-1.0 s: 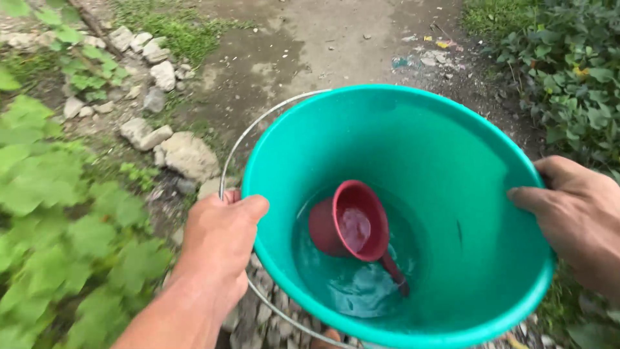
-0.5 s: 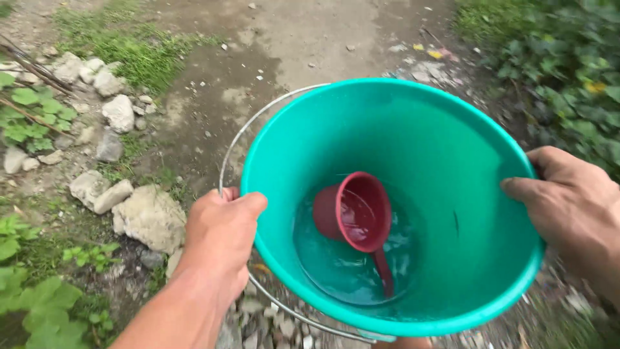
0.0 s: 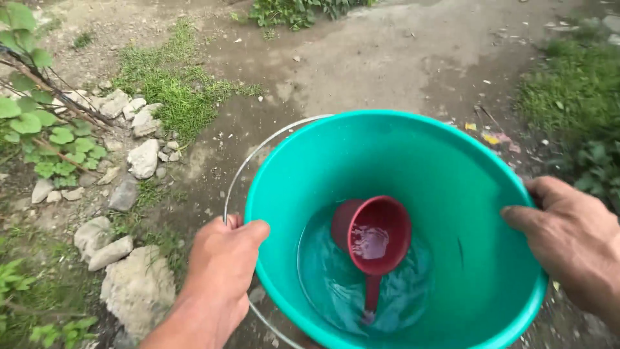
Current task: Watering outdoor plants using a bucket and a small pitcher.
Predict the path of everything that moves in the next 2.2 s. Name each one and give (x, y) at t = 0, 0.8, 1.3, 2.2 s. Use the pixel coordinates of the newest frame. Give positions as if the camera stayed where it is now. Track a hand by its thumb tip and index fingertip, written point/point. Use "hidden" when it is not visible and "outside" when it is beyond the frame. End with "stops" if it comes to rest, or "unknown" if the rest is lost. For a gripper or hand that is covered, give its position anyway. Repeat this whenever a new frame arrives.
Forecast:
teal plastic bucket with a red dipper inside: (395, 233) (335, 43) outside outside
left hand: (264, 230)/(261, 233) (268, 38)/(266, 38) outside outside
right hand: (505, 206)/(507, 197) (393, 32)/(397, 34) outside outside

